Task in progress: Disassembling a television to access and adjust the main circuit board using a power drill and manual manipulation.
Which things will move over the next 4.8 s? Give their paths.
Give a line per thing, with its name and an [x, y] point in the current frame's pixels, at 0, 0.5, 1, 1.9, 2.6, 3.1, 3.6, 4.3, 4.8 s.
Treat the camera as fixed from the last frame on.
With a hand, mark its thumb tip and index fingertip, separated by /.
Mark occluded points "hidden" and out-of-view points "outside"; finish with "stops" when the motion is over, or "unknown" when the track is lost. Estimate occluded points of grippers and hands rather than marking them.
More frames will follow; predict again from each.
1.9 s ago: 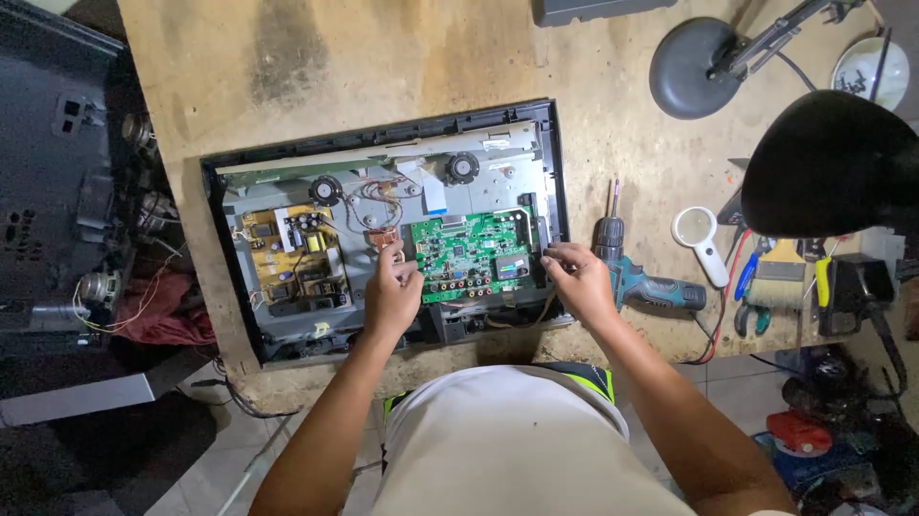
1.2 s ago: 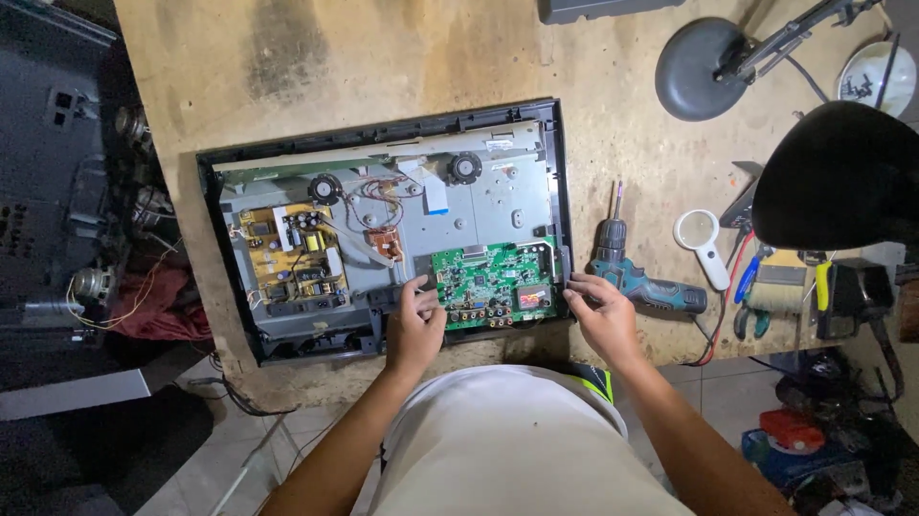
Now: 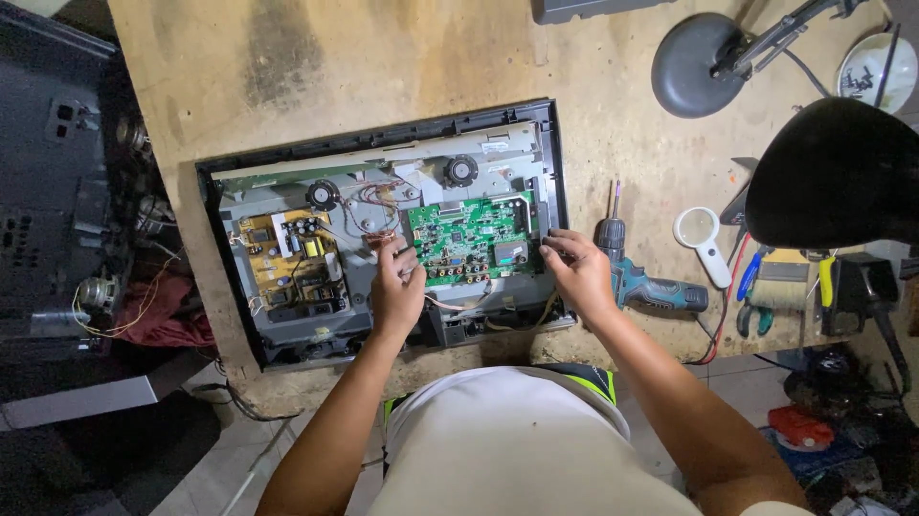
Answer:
green main circuit board: [472, 239] [468, 241] [475, 245] [493, 250] [492, 245] [474, 245] stops
left hand: [419, 271]/[403, 244] [420, 281]/[402, 250] [426, 281]/[409, 252] [438, 282]/[420, 253] [432, 275]/[416, 249] [420, 271]/[404, 245] [416, 273]/[402, 246] [421, 279]/[406, 249] [424, 282]/[409, 249]
right hand: [543, 247]/[544, 238] [535, 248]/[536, 236] [544, 257]/[546, 247] [563, 258]/[565, 249] [565, 246]/[567, 236] [543, 252]/[545, 242] stops

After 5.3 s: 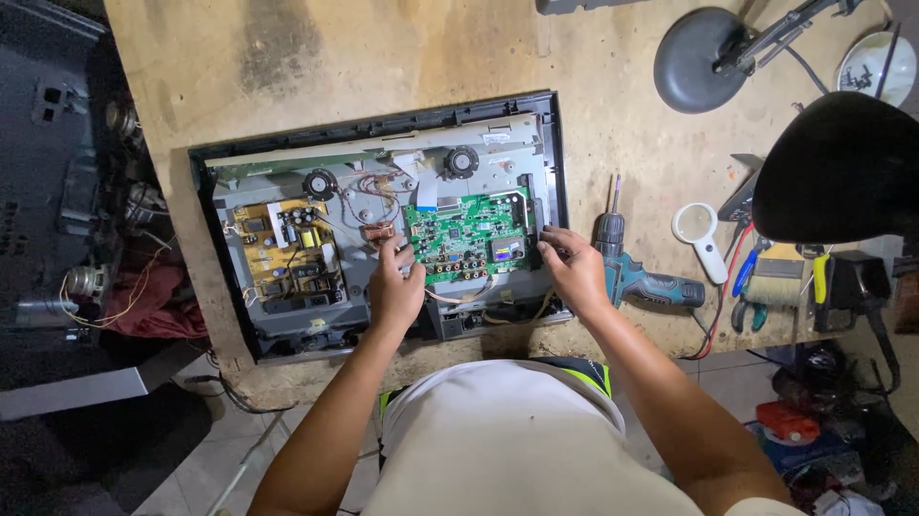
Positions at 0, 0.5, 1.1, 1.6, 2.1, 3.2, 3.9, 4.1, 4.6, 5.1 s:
green main circuit board: [468, 234] [470, 234] [470, 236] [471, 236] [475, 236] [478, 238] [475, 239] [475, 242] [480, 247] [482, 264]
teal cordless drill: [627, 271] [627, 271] [615, 273] [622, 288] [638, 320] [648, 314] [598, 295] [603, 298] [649, 306] [665, 297]
left hand: [421, 270]/[403, 239] [422, 263]/[398, 238] [439, 263]/[400, 242] [445, 262]/[400, 239] [492, 283]/[474, 214] [489, 283]/[482, 202] [473, 266]/[474, 215] [472, 273]/[475, 223] [484, 283]/[480, 231] [481, 279]/[477, 262]
right hand: [541, 245]/[541, 234] [540, 248]/[542, 235] [643, 293]/[637, 256] [638, 319]/[642, 269] [632, 360]/[644, 304] [622, 339]/[637, 321] [579, 325]/[595, 339] [586, 327]/[597, 339] [617, 330]/[633, 313] [635, 312]/[631, 317]

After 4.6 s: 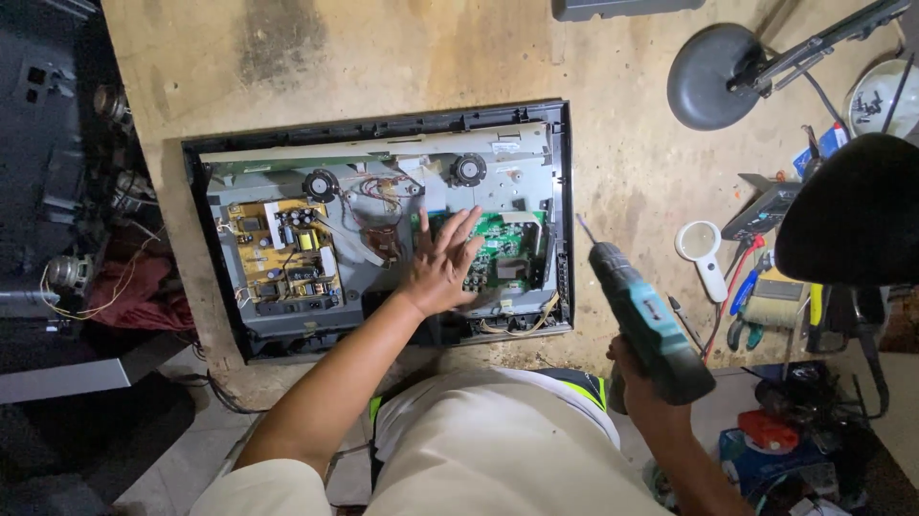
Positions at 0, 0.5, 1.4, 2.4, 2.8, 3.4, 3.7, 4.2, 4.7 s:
green main circuit board: [481, 254] [482, 271] [479, 260] [491, 268] [486, 278] [474, 261] [475, 257] [485, 244] [478, 226]
teal cordless drill: [650, 324] [665, 313] [618, 290] [623, 298] stops
left hand: [483, 290]/[482, 238] [479, 286]/[478, 271] [474, 286]/[473, 260] [496, 313]/[497, 249] [464, 291]/[428, 254] [409, 271]/[411, 254] [421, 239]/[415, 224] [418, 214]/[419, 197] [415, 199]/[417, 169]
right hand: [617, 347]/[633, 330] [634, 327]/[630, 332] [622, 325]/[641, 283] [551, 257]/[564, 224] [544, 273]/[561, 246] [537, 246]/[556, 228] [539, 241]/[557, 222] [546, 235]/[564, 215] [538, 214]/[556, 194]

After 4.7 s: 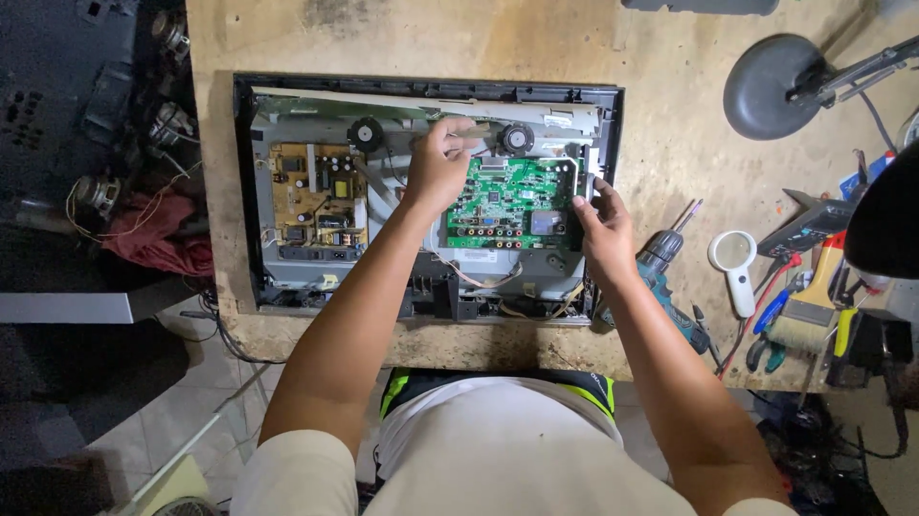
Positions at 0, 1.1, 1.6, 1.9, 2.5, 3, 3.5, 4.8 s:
green main circuit board: [515, 202] [511, 197] [506, 208] [504, 209] [504, 206] [503, 206] [501, 210] [500, 218]
white ribbon cable with blue tip: [468, 143] [477, 158] stops
left hand: [463, 157]/[470, 128] [462, 160]/[460, 139] [463, 202]/[456, 184] [462, 219]/[450, 195] [450, 208]/[439, 183] [445, 206]/[434, 181] [449, 206]/[435, 183] [450, 210]/[441, 195]
right hand: [579, 197]/[599, 181] [560, 169]/[577, 171] [559, 201]/[579, 185] [566, 204]/[579, 192] [568, 209]/[576, 204] [567, 207]/[571, 206] [565, 217]/[567, 225] [559, 226]/[564, 228]

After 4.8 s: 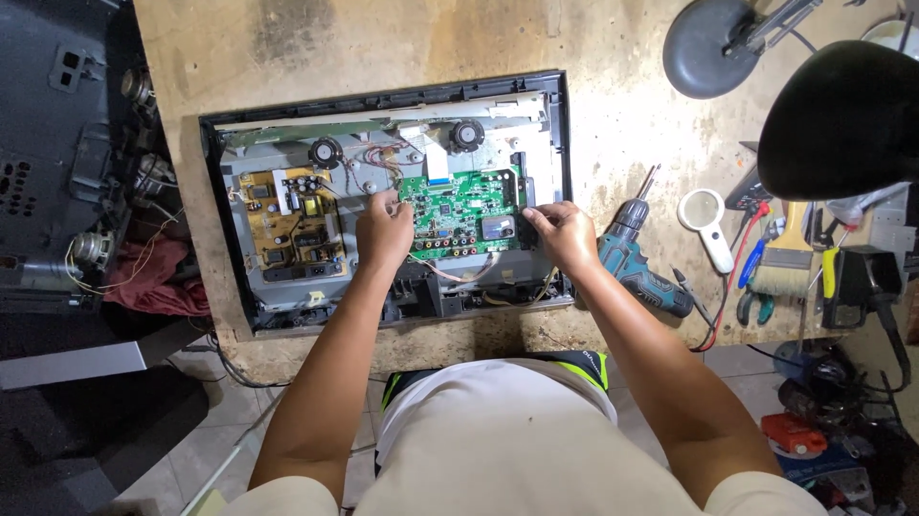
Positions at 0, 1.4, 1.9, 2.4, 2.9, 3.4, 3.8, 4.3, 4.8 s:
teal cordless drill: [627, 258] [596, 253] [524, 255] [418, 205] [382, 209] [401, 221] [413, 211] [424, 214] [420, 212]
left hand: [411, 210]/[404, 198] [475, 271]/[482, 181] [502, 269]/[487, 171] [478, 255]/[483, 172] [479, 256]/[482, 173] [479, 256]/[486, 175] stops
right hand: [525, 211]/[531, 213] [625, 302]/[644, 253] [565, 284]/[595, 283] [539, 229]/[583, 253] [525, 227]/[565, 245] [536, 230]/[572, 253] [524, 219]/[560, 218] [513, 208]/[558, 220] [516, 210]/[559, 217]

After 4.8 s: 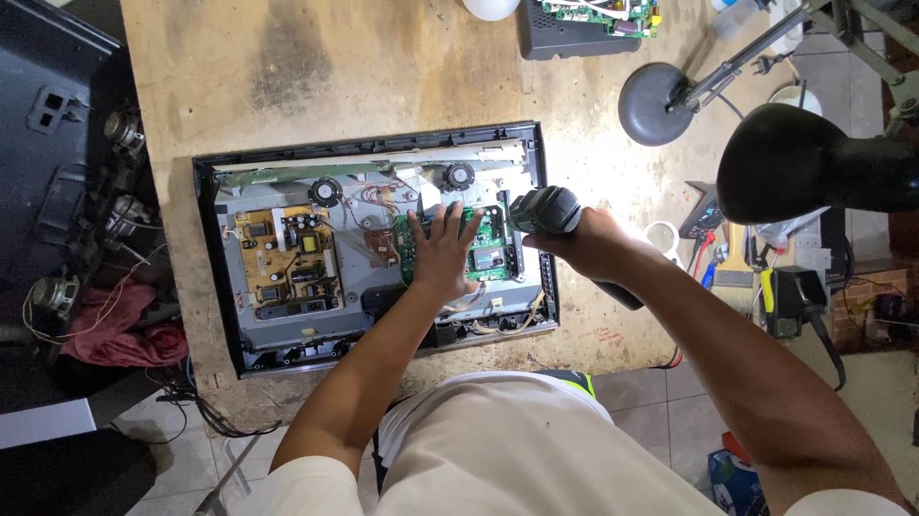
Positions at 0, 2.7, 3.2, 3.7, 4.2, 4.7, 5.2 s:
teal cordless drill: [549, 215] hidden [656, 402] [656, 384] [665, 390] [666, 380] [652, 374]
white bowl of screws: [794, 97] [815, 108] [632, 189] [608, 216] stops
left hand: [471, 285]/[479, 213] [753, 106]/[741, 110] [577, 185]/[573, 180] [570, 224]/[558, 223] [572, 210]/[571, 214] [574, 215]/[573, 216] [567, 271]/[568, 264]

